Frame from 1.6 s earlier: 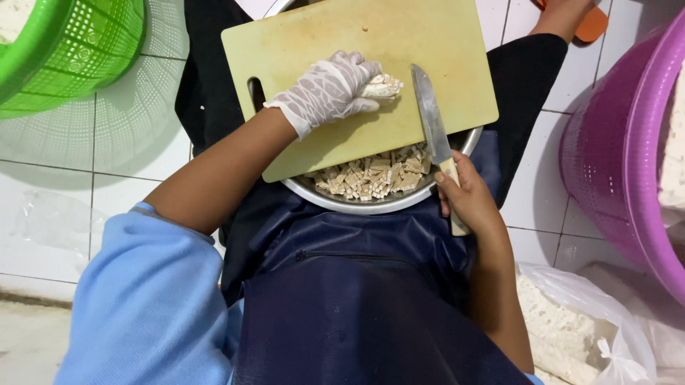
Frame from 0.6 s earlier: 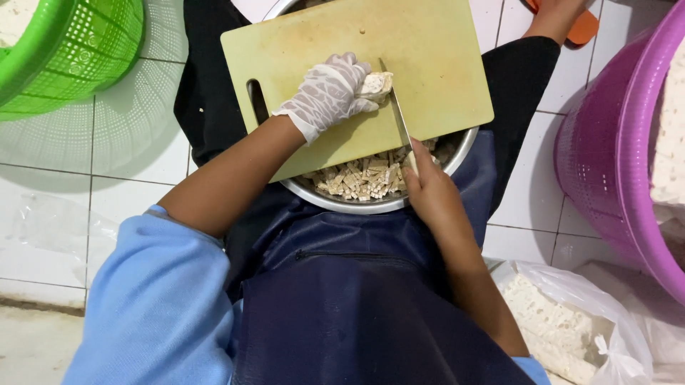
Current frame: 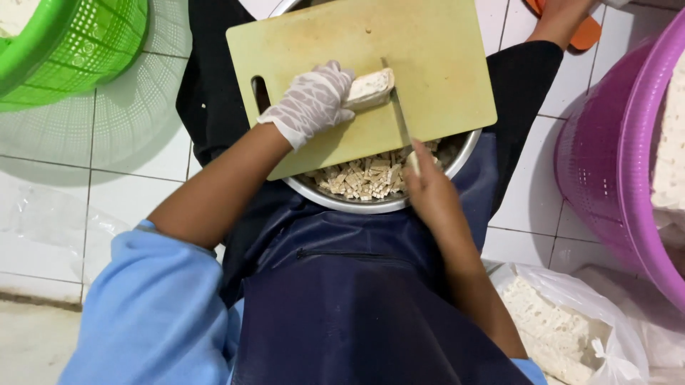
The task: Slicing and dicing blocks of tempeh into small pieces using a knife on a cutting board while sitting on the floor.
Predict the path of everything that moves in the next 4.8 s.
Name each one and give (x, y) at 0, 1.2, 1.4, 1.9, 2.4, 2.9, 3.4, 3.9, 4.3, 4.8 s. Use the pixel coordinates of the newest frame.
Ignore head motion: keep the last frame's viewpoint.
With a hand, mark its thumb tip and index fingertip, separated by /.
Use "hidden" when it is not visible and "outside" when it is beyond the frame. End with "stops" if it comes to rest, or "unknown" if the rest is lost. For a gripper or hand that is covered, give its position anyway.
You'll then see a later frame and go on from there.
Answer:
kitchen knife with cream handle: (405, 134) (403, 129) (402, 133) (417, 134) (407, 129) (406, 125) (396, 133) (396, 132) (399, 141) (391, 143)
small stack of tempeh slices: (363, 89) (357, 92) (355, 94) (361, 92) (368, 92) (369, 94) (375, 91) (376, 98) stops
left hand: (349, 114)/(347, 84) (333, 83)/(302, 69) (336, 90)/(309, 74) (369, 112)/(357, 67) (390, 118)/(374, 60) (381, 105)/(372, 79) (378, 113)/(364, 89) (380, 117)/(362, 81) (372, 123)/(353, 90) (368, 123)/(352, 92)
right hand: (410, 167)/(418, 137) (411, 166)/(417, 132) (403, 172)/(410, 137) (415, 173)/(424, 138) (408, 173)/(415, 138) (412, 178)/(417, 139) (399, 172)/(404, 132) (403, 184)/(405, 141) (405, 184)/(409, 142) (398, 185)/(402, 146)

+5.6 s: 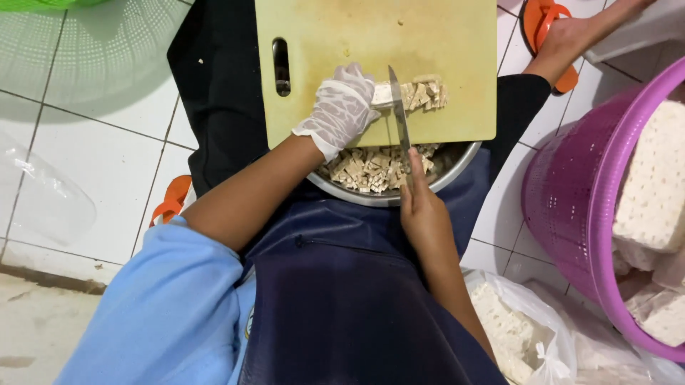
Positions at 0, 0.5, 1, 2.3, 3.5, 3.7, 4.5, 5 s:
kitchen knife with cream handle: (405, 142) (400, 142) (400, 141) (393, 144) (376, 136) (374, 139) (448, 119) (470, 210)
small stack of tempeh slices: (394, 94) (392, 92) (390, 95) (389, 96) (389, 94) (394, 94) (412, 108) (395, 162)
left hand: (379, 112)/(355, 90) (377, 111)/(353, 88) (356, 93)/(351, 76) (355, 94)/(350, 93) (358, 92)/(351, 95) (358, 91)/(353, 93) (409, 123)/(412, 90) (377, 174)/(382, 169)
right hand: (403, 189)/(413, 149) (400, 189)/(410, 149) (400, 192)/(409, 151) (390, 190)/(403, 149) (378, 185)/(386, 144) (378, 185)/(385, 144) (461, 153)/(462, 127) (494, 232)/(477, 208)

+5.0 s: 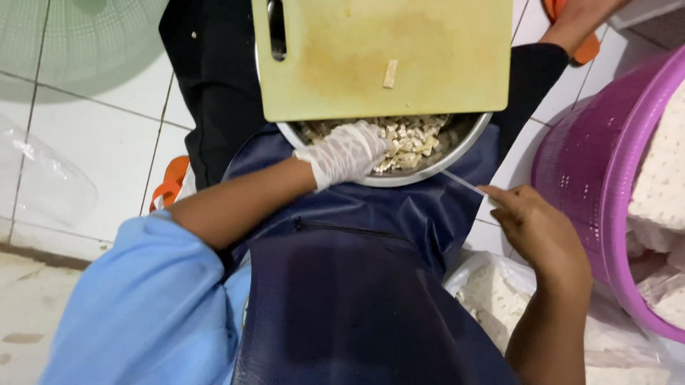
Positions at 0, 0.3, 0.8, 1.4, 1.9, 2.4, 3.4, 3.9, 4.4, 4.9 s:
kitchen knife with cream handle: (476, 190) (480, 184) (460, 137) (490, 184) (492, 183) (494, 181) (512, 61) (500, 106) (457, 116) (442, 115)
yellow-green cutting board: (382, 30) (382, 30) (382, 30) (382, 30) (382, 30) (382, 30) (371, 34) (362, 65) (365, 59) (365, 59)
large white tempeh block: hidden hidden hidden outside outside outside (374, 65) (372, 108) (363, 89) (360, 83)
left hand: (379, 153)/(385, 149) (398, 121)/(404, 87) (373, 148)/(384, 122) (522, 177)/(552, 148) outside outside (390, 117)/(412, 27) (386, 152)/(408, 72) (403, 132)/(418, 53) (396, 131)/(419, 71)
right hand: (501, 212)/(484, 188) (508, 211)/(490, 187) (469, 150)/(456, 136) (501, 204)/(488, 187) (484, 195)/(474, 183) (503, 205)/(491, 181) (491, 89)/(522, 66) (482, 128)/(500, 120) (466, 146)/(474, 131) (437, 168)/(448, 128)

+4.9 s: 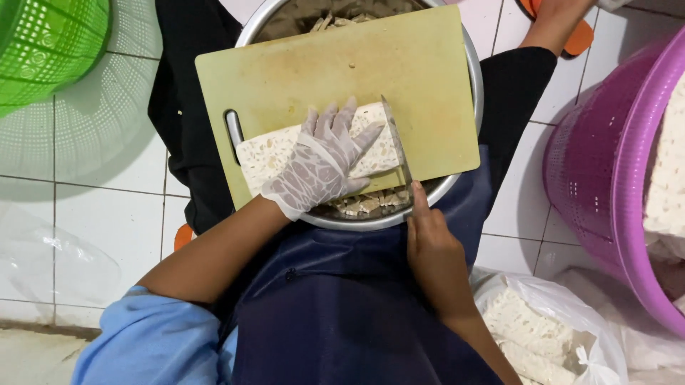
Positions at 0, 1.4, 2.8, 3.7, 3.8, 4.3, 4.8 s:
kitchen knife with cream handle: (406, 169) (397, 157) (391, 159) (388, 165) (384, 162) (400, 155) (383, 164)
left hand: (367, 185)/(379, 126) (367, 184)/(375, 127) (366, 180)/(371, 129) (362, 180)/(369, 128) (361, 179)/(368, 129) (357, 184)/(365, 127) (356, 178)/(362, 126)
right hand: (410, 221)/(413, 183) (398, 200)/(400, 160) (398, 210)/(396, 166) (392, 215)/(394, 171) (389, 212)/(388, 168) (401, 201)/(408, 157) (389, 215)/(392, 170)

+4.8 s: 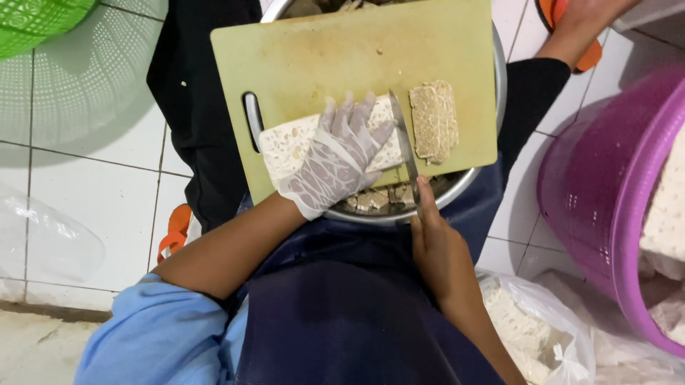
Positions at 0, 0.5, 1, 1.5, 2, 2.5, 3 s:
kitchen knife with cream handle: (411, 165) (406, 159) (404, 150) (433, 144) (417, 152) (418, 146) (401, 140)
large white tempeh block: (332, 143) (329, 142) (324, 140) (335, 127) (332, 127) stops
left hand: (375, 174)/(388, 122) (374, 173)/(388, 124) (369, 177)/(384, 119) (378, 167)/(393, 108) (378, 166)/(389, 107) (374, 167)/(387, 115) (373, 164)/(385, 112)
right hand: (413, 216)/(420, 171) (406, 213)/(411, 163) (403, 201)/(407, 163) (430, 196)/(441, 157) (418, 201)/(430, 158) (418, 200)/(430, 157) (399, 195)/(406, 152)

